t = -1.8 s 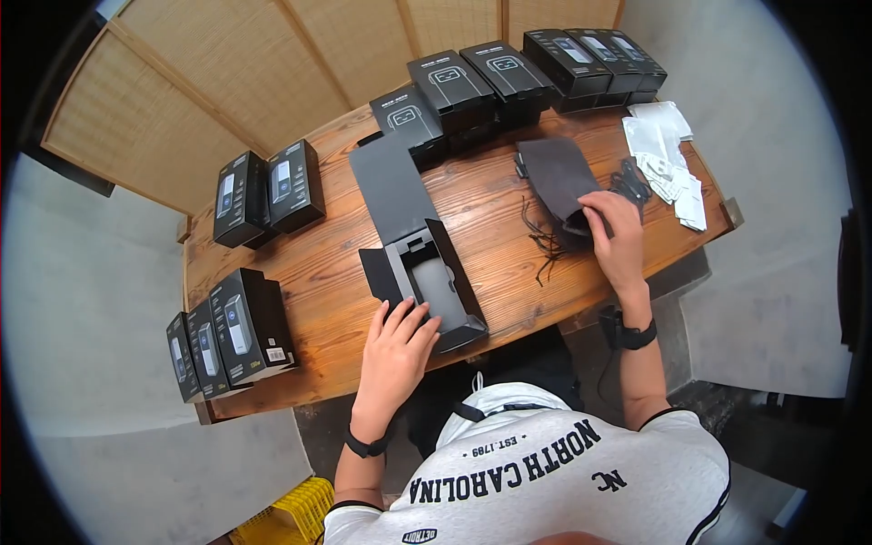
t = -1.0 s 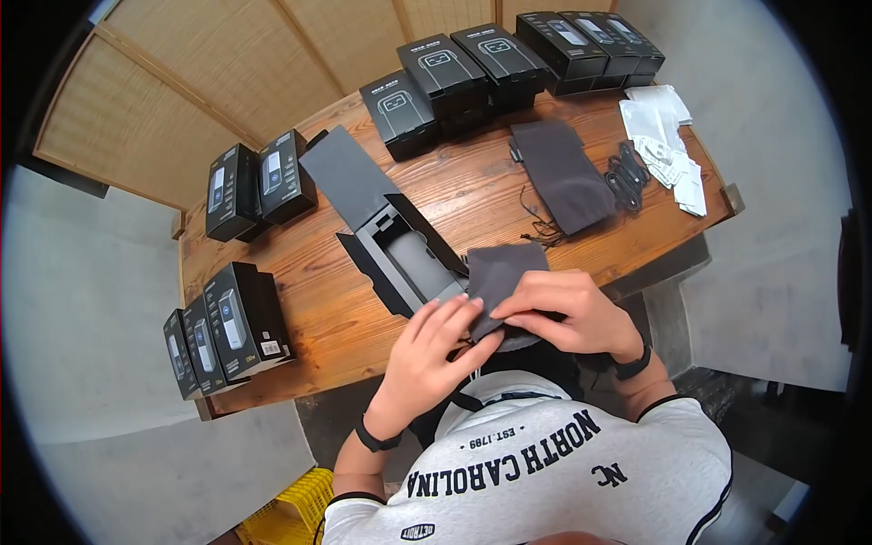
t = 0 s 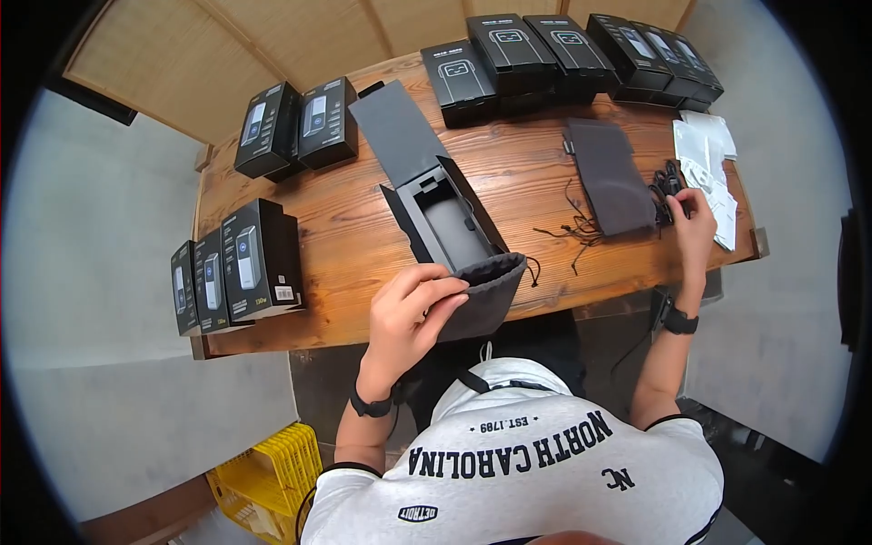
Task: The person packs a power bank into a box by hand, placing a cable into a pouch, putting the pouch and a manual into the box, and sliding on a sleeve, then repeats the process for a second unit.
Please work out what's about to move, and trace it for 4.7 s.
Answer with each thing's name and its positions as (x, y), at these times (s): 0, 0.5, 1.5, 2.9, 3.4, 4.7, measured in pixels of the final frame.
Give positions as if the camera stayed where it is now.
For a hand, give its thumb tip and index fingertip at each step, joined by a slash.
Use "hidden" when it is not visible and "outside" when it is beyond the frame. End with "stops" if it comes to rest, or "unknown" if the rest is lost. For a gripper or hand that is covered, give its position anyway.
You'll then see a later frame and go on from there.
dark gray drawstring pouch: (481, 297) (496, 301) (493, 303) (483, 266) (524, 309) (533, 263)
coiled black cable: (669, 202) (544, 233) hidden hidden hidden hidden
left hand: (458, 296)/(458, 284) (474, 305)/(476, 292) (485, 320)/(490, 304) (450, 310)/(447, 296) (504, 354)/(505, 323) (526, 352)/(526, 317)
right hand: (672, 200)/(679, 201) (545, 246)/(545, 220) (522, 306)/(514, 279) (532, 273)/(527, 223) (536, 289)/(528, 248) (548, 197)/(546, 165)

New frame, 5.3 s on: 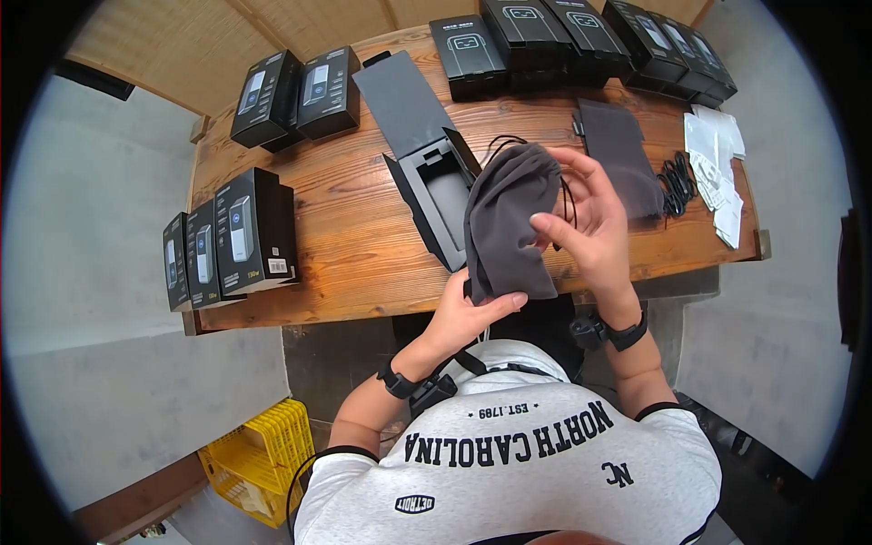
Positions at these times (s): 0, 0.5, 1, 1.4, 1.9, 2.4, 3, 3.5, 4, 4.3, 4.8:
dark gray drawstring pouch: (510, 225) (490, 216) (471, 232) (506, 228) (503, 211) (503, 263) (495, 248) (475, 273) (446, 268) (447, 271) (456, 272)
left hand: (521, 299)/(519, 272) (485, 273)/(483, 238) (467, 264)/(461, 223) (504, 297)/(464, 207) (481, 279)/(451, 205) (474, 281)/(454, 210) (478, 264)/(475, 250) (455, 270)/(474, 252) (442, 282)/(447, 233) (430, 264)/(438, 234) (385, 260)/(419, 242)
right hand: (542, 213)/(553, 144) (523, 276)/(526, 252) (526, 261)/(534, 253) (543, 233)/(548, 239) (536, 250)/(547, 242) (525, 276)/(526, 244) (504, 253)/(513, 255) (511, 272)/(497, 249) (481, 300)/(469, 271) (508, 280)/(503, 240) (524, 260)/(511, 255)

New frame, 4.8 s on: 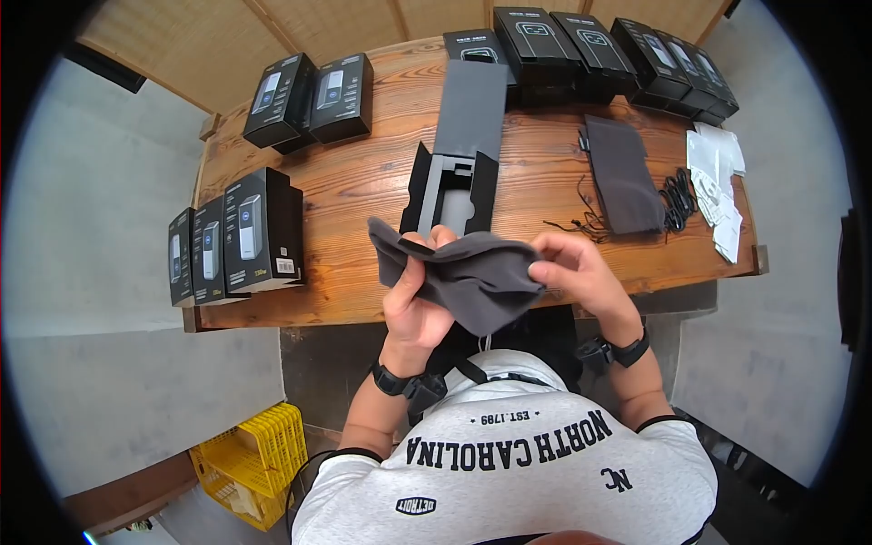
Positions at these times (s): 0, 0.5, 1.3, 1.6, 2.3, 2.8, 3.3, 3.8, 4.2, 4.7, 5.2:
dark gray drawstring pouch: (466, 277) (490, 263) (578, 195) (596, 201) (523, 230) (529, 296) (477, 260) (507, 271) (499, 184) (454, 210) (462, 224)
left hand: (400, 262)/(432, 246) (467, 270)/(474, 240) (434, 277)/(436, 231) (412, 249)/(413, 224) (517, 280)/(517, 262) (464, 297)/(493, 284) (452, 284)/(473, 267) (484, 305)/(489, 287) (496, 283)/(495, 244) (497, 293)/(519, 267) (488, 294)/(520, 268)
right hand: (531, 268)/(518, 263) (585, 198)/(574, 203) (630, 195)/(628, 181) (634, 187)/(632, 173) (568, 219)/(558, 176) (562, 277)/(550, 288) (550, 297)/(509, 305) (514, 278)/(504, 236) (504, 184)/(503, 132) (456, 209)/(448, 165) (473, 215)/(478, 205)

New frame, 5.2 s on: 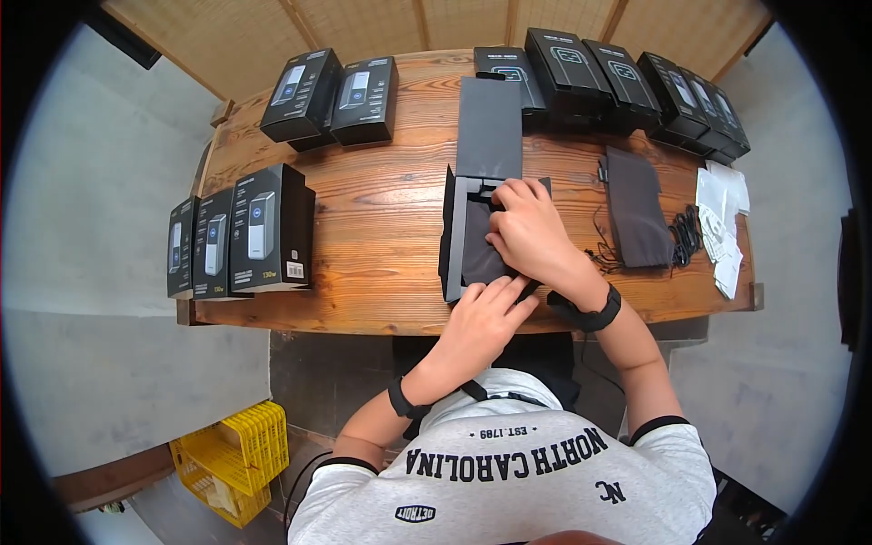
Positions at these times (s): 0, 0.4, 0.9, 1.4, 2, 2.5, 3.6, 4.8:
black inner box with hinged lid: (485, 241) (488, 244) (489, 246) (491, 243) (498, 242) (503, 245) (497, 250) (488, 254)
dark gray drawstring pouch: (481, 245) (486, 248) (486, 250) (486, 241) (484, 241) (502, 248) (495, 251) (491, 275)
white folded manual: hidden hidden hidden hidden hidden (735, 248) (718, 231) (485, 222)
left hand: (502, 317)/(536, 295) (506, 324)/(542, 298) (508, 321)/(535, 299) (508, 314)/(505, 266) (520, 313)/(521, 272) (490, 260)/(505, 225) (491, 261)/(497, 240) (456, 289)/(466, 278)
right hand: (493, 237)/(498, 228) (512, 261)/(510, 250) (514, 249)/(513, 226) (553, 229)/(561, 230) (493, 235)/(500, 226) (694, 217)/(698, 203) (730, 230)/(729, 231) (503, 241)/(503, 214)

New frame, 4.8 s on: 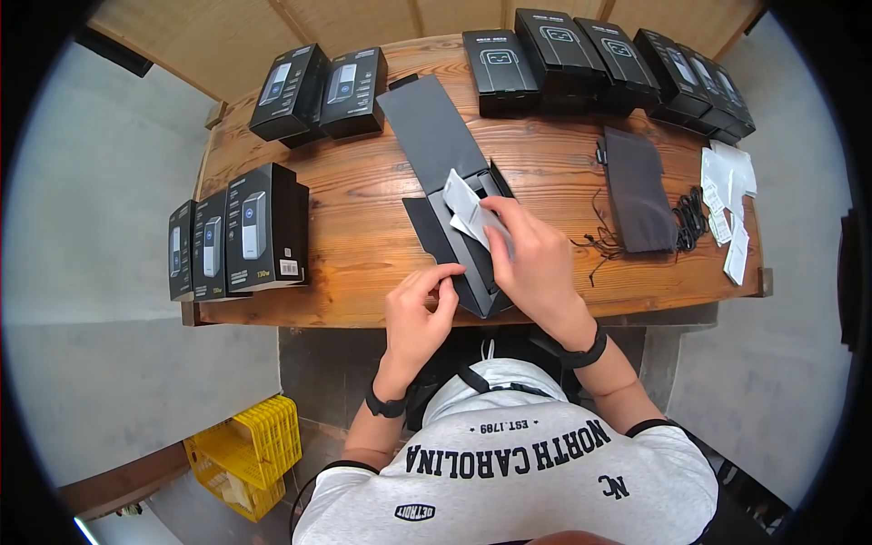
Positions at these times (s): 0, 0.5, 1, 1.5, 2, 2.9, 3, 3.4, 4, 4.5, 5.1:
black inner box with hinged lid: (477, 245) (476, 245) (480, 243) (484, 240) (486, 237) (478, 222) (479, 218) (478, 214) (478, 216) (474, 210) (503, 205)
white folded manual: (470, 213) (474, 244) (481, 240) (487, 237) (487, 237) hidden hidden hidden hidden hidden hidden
black sleeve with power bank picture: (266, 228) (266, 228) (266, 228) (266, 228) (266, 228) (266, 228) (266, 228) (266, 228) (266, 228) (266, 225) (302, 223)
left hand: (447, 281)/(457, 269) (451, 280)/(457, 263) (471, 288)/(466, 271) (476, 296)/(425, 224) (507, 306)/(511, 256) (480, 292)/(480, 246) (479, 282)/(476, 238) (464, 277)/(465, 240) (454, 285)/(450, 239) (286, 237)/(223, 222) (310, 271)/(243, 208)
right hand: (492, 231)/(490, 203) (505, 252)/(500, 231) (518, 243)/(518, 225) (540, 245)/(551, 199) (526, 245)/(513, 225) (496, 282)/(485, 248) (498, 283)/(488, 249) (500, 277)/(493, 246) (505, 286)/(496, 245) (453, 257)/(468, 199) (526, 258)/(540, 185)

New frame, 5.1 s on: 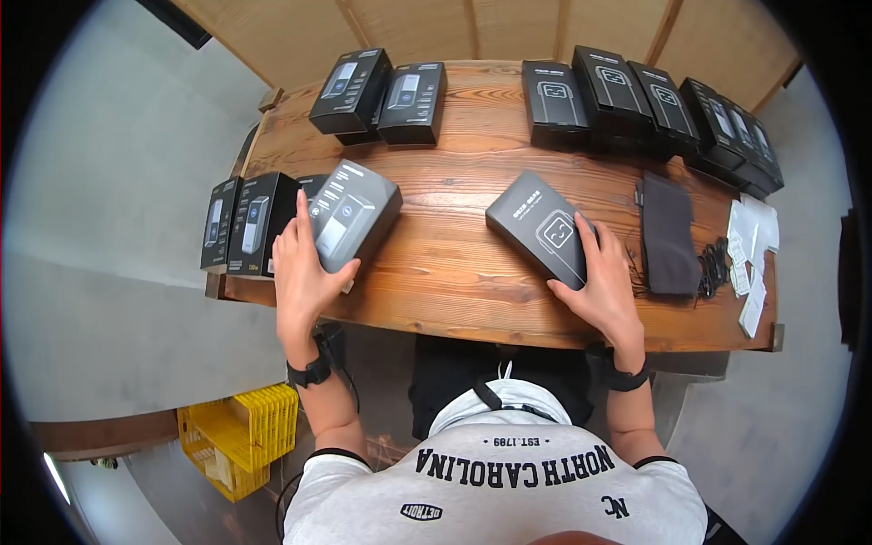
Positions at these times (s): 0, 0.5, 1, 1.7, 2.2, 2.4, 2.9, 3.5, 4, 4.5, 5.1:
black inner box with hinged lid: (545, 232) (587, 267) (577, 295) (555, 334) (563, 300) (563, 302) (550, 304) (567, 291) hidden hidden hidden
black sleeve with power bank picture: (349, 218) (483, 265) (467, 281) (445, 294) (448, 289) (452, 289) (472, 298) (514, 297) (499, 204) (483, 156) (467, 102)
left hand: (352, 265)/(298, 192) (445, 313)/(455, 234) (436, 318)/(452, 240) (413, 330)/(429, 251) (422, 327)/(435, 252) (423, 322)/(441, 250) (447, 315)/(437, 245) (489, 321)/(485, 266) (510, 256)/(486, 200) (487, 205)/(511, 165) (481, 147)/(491, 104)
right hand: (559, 285)/(581, 217) (602, 317)/(616, 250) (610, 337)/(599, 277) (597, 367)/(565, 309) (604, 339)/(583, 281) (603, 340)/(580, 284) (559, 348)/(556, 278) (567, 267)/(557, 235) (598, 268)/(590, 256) (597, 276)/(592, 268) (591, 275)/(587, 266)

